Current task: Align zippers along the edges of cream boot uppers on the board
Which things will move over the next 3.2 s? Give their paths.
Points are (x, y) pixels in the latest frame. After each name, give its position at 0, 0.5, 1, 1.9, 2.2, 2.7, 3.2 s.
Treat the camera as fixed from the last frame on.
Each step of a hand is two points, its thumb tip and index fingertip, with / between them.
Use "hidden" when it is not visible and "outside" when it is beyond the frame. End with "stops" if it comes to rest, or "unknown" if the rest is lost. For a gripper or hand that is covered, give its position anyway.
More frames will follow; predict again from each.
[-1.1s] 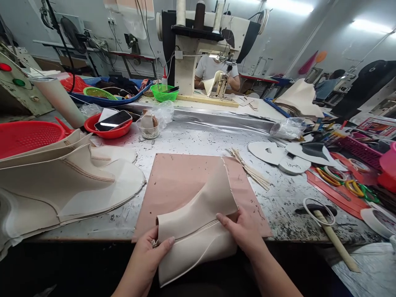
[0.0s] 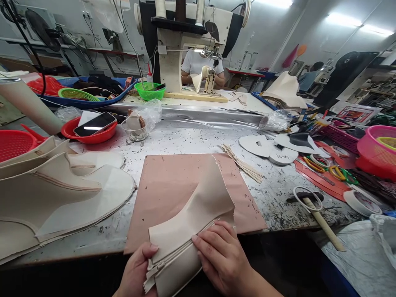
left hand: (164, 247)/(181, 223) (168, 266)/(183, 239) (161, 272)/(177, 254) (163, 267)/(179, 241) (165, 272)/(185, 245) (160, 249)/(183, 238) (151, 245)/(174, 238)
right hand: (203, 251)/(192, 239) (197, 244)/(191, 243) (200, 252)/(194, 251) (201, 250)/(193, 253) (202, 257)/(193, 251) (222, 249)/(204, 241) (213, 260)/(195, 249)

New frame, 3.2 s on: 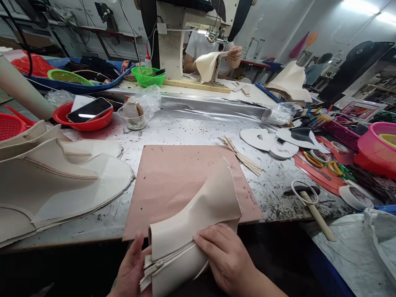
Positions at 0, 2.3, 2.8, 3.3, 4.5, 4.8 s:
cream boot upper with zipper: (193, 224) (197, 85) (197, 85) (197, 85) (197, 85) hidden
bundle of cream zippers: (241, 156) (241, 156) (241, 156) (230, 145) (235, 151) (241, 156)
right hand: (210, 249)/(192, 238) (211, 118)/(210, 117) (255, 175)/(249, 173) (242, 153)/(237, 152) (242, 145)/(237, 144) (241, 141)/(239, 144)

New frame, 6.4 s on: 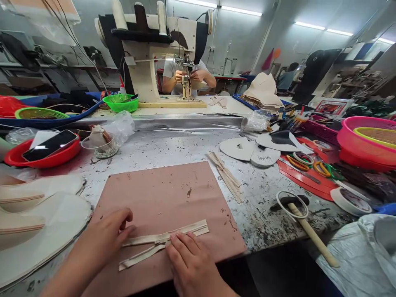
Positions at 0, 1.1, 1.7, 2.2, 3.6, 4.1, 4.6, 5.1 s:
cream zipper: (165, 239) (175, 237) (167, 246) hidden (157, 241) (157, 241) (157, 241) (155, 263)
cream boot upper: (31, 235) (31, 235) (31, 235) outside (195, 279) (189, 287) (182, 296) outside
left hand: (138, 225)/(135, 226) (145, 245)/(146, 250) (124, 258)/(125, 263) outside outside unknown

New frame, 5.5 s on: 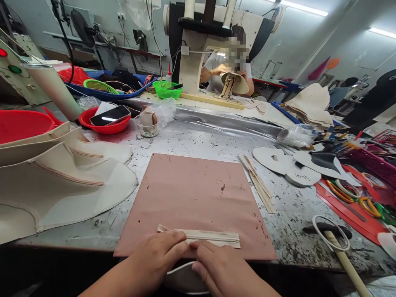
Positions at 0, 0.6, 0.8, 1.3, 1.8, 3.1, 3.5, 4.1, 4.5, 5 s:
cream zipper: (199, 237) (190, 237) (188, 236) (186, 236) (192, 236) (192, 231) (192, 230) (191, 230) (192, 228) (185, 230)
cream boot upper: (184, 279) (181, 266) (177, 261) (175, 261) (186, 261) (216, 258) (222, 252) (223, 244) (191, 240) (234, 253)
left hand: (180, 252)/(191, 247) (159, 278)/(170, 276) (154, 273)/(162, 275) (154, 270)/(164, 267) (153, 266)/(162, 265) (203, 268)/(209, 249) (212, 277)/(222, 246) (227, 277)/(231, 247) (240, 261)/(236, 243) (223, 228)/(227, 229)
right hand: (196, 265)/(190, 263) (190, 249)/(194, 261) (186, 248)/(193, 259) (185, 247)/(190, 257) (205, 244)/(216, 256) (216, 238)/(227, 238) (238, 234)/(242, 234) (234, 227)/(242, 229) (235, 227)/(242, 222) (244, 232)/(246, 228)

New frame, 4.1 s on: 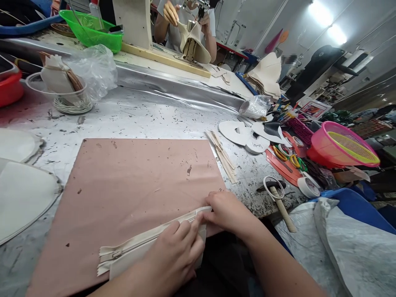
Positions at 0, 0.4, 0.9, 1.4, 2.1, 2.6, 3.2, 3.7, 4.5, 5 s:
cream zipper: (152, 236) (151, 235) (135, 248) (130, 259) (126, 273) outside hidden outside (106, 252) (114, 246)
cream boot upper: (189, 239) (147, 252) (193, 252) (201, 256) (207, 265) outside hidden (131, 204) (165, 198) (167, 194)
left hand: (195, 268)/(198, 237) (207, 249)/(202, 231) (189, 223)/(193, 221) (203, 227)/(203, 238) (202, 237)/(203, 248) outside/(246, 283) unknown
right hand: (200, 215)/(208, 214) (202, 214)/(208, 207) (210, 219)/(211, 216) (212, 219)/(208, 221) (220, 221)/(221, 229) outside/(223, 274) unknown

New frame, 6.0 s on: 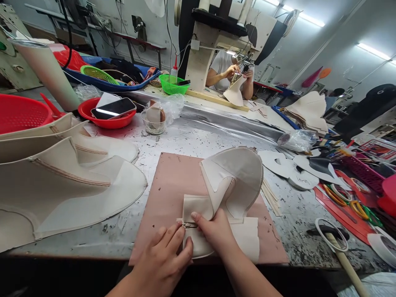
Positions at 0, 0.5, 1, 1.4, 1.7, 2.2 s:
cream zipper: (191, 224) (193, 225) (203, 221) (218, 222) (220, 219) (205, 218)
cream boot upper: (223, 198) (223, 199) (223, 203) (224, 216) (225, 212) (223, 208)
left hand: (189, 253)/(192, 242) (191, 251)/(190, 238) (203, 251)/(198, 221) (211, 264)/(209, 230) (213, 267)/(214, 229) (235, 272)/(235, 226)
right hand: (192, 212)/(198, 223) (197, 213)/(199, 217) (208, 213)/(208, 203) (229, 210)/(226, 204) (237, 211)/(234, 201) (245, 213)/(247, 212)

